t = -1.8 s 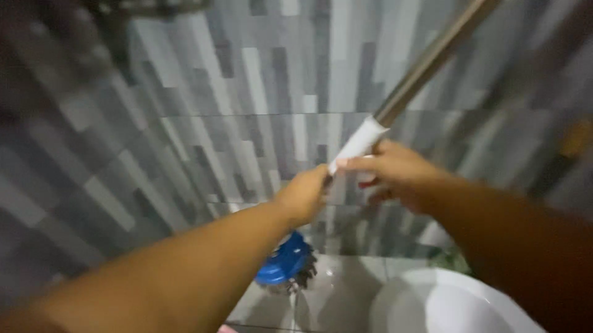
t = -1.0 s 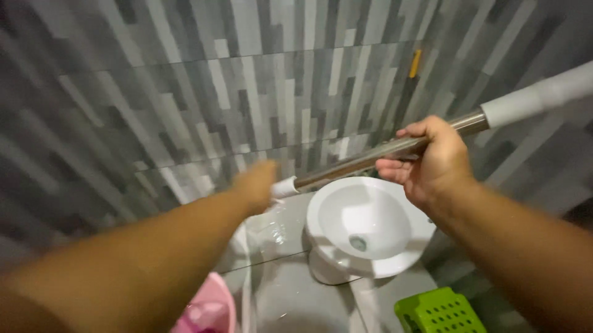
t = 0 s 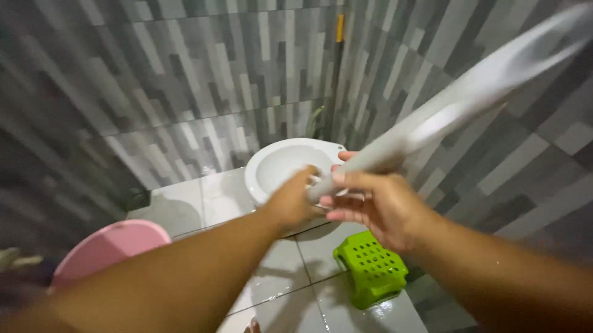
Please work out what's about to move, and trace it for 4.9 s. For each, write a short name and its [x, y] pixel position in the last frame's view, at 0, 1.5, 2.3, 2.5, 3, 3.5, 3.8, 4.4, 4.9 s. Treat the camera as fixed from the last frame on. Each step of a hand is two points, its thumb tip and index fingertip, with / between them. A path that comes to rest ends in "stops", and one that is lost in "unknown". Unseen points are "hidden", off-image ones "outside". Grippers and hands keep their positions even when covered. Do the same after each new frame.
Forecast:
spin mop with blue head and metal handle: [320, 191] [185, 196] [285, 182] [282, 184] [189, 175] [214, 183] [295, 206] outside outside
left hand: [324, 212]/[318, 177] [201, 225]/[189, 196] [296, 197]/[287, 178] [291, 199]/[286, 177] [215, 211]/[200, 190] [231, 212]/[219, 193] [307, 234]/[297, 184] outside/[325, 311] outside
right hand: [343, 176]/[343, 156] [220, 187]/[214, 187] [302, 179]/[287, 170] [308, 183]/[287, 173] [228, 173]/[218, 166] [261, 176]/[249, 176] [318, 212]/[307, 208] outside outside

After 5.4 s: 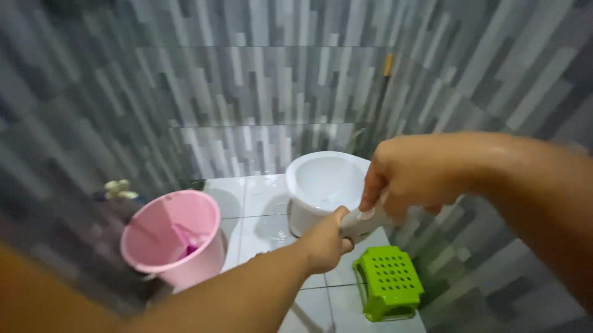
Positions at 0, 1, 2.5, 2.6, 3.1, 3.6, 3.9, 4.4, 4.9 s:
spin mop with blue head and metal handle: [350, 225] [264, 160] outside outside outside outside outside outside outside
left hand: [349, 246]/[351, 223] [255, 203]/[256, 176] outside/[344, 331] outside/[337, 324] outside outside outside outside outside
right hand: [403, 217]/[369, 214] [291, 169]/[289, 167] outside outside outside outside unknown

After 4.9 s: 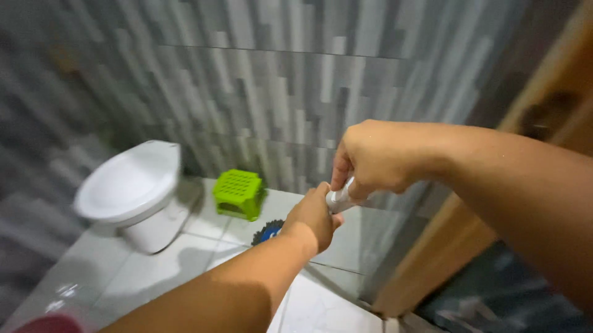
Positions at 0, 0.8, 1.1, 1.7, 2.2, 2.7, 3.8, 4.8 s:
spin mop with blue head and metal handle: [334, 201] [139, 198] [86, 197] outside outside [46, 122] [171, 216] [166, 267]
left hand: [338, 219]/[330, 198] [190, 193]/[179, 175] [145, 192]/[134, 178] [50, 195]/[36, 188] [37, 174]/[12, 174] [67, 128]/[47, 139] [178, 226]/[166, 251] [190, 283]/[182, 303]
right hand: [355, 200]/[340, 190] [187, 163]/[175, 159] [128, 159]/[121, 158] [45, 151]/[19, 164] [29, 124]/[9, 144] [57, 79]/[37, 103] [150, 159]/[161, 189] [133, 215]/[152, 239]

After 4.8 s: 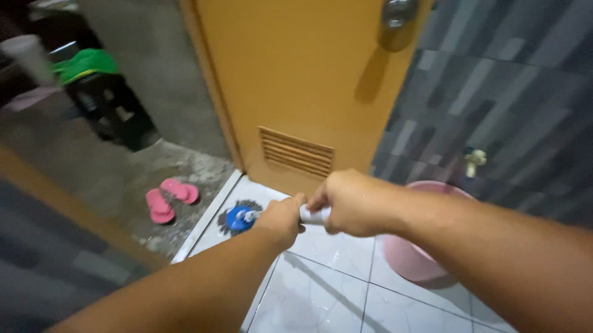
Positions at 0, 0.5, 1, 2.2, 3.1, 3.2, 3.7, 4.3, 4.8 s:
spin mop with blue head and metal handle: [308, 215] [328, 219] [403, 223] [274, 223] [350, 183] [358, 183] [343, 193] [272, 269] [365, 191]
left hand: [300, 229]/[302, 210] [327, 237]/[321, 216] [397, 246]/[388, 225] [287, 244]/[287, 221] [350, 207]/[344, 192] [360, 205]/[350, 193] [344, 206]/[329, 198] [275, 276]/[254, 267] [358, 207]/[344, 197]
right hand: [333, 230]/[311, 212] [381, 222]/[345, 215] [502, 235]/[446, 212] [283, 240]/[274, 220] [404, 169]/[379, 159] [432, 156]/[401, 149] [407, 153]/[383, 153] [323, 248]/[298, 244] [433, 160]/[408, 157]

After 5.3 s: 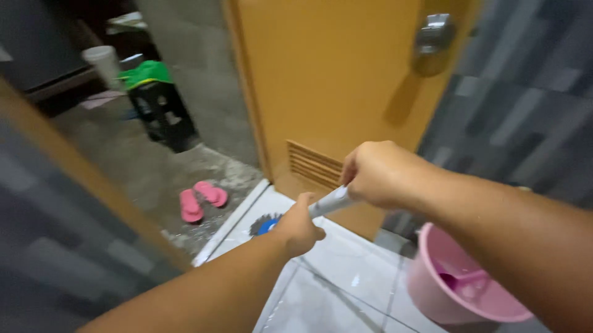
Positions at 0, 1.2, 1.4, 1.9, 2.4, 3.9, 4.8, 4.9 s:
spin mop with blue head and metal handle: [317, 209] [267, 211] [260, 207] [275, 208] [278, 188] [253, 220] [308, 241] [310, 233]
left hand: [323, 235]/[311, 196] [276, 249]/[279, 196] [285, 234]/[293, 196] [287, 240]/[290, 194] [299, 206]/[292, 172] [313, 224]/[310, 200] [317, 258]/[296, 237] [317, 253]/[301, 235]
right hand: [352, 194]/[346, 185] [285, 223]/[280, 207] [254, 212]/[254, 195] [269, 217]/[271, 202] [261, 190]/[265, 180] [321, 218]/[294, 206] [359, 227]/[319, 231] [364, 213]/[327, 213]

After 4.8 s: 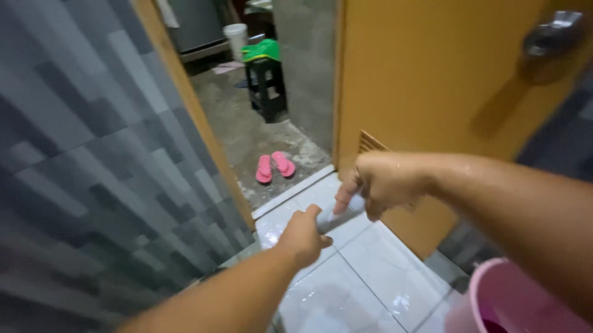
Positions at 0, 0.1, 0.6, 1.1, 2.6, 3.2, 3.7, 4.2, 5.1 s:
spin mop with blue head and metal handle: [324, 220] [329, 214] [374, 177] [411, 191] hidden hidden hidden hidden hidden
left hand: [330, 242]/[318, 216] [332, 237]/[324, 216] [459, 132]/[459, 117] [366, 240]/[387, 208] outside outside outside outside outside
right hand: [374, 219]/[335, 212] [384, 209]/[349, 198] [359, 178]/[365, 180] [543, 57]/[534, 100] unknown

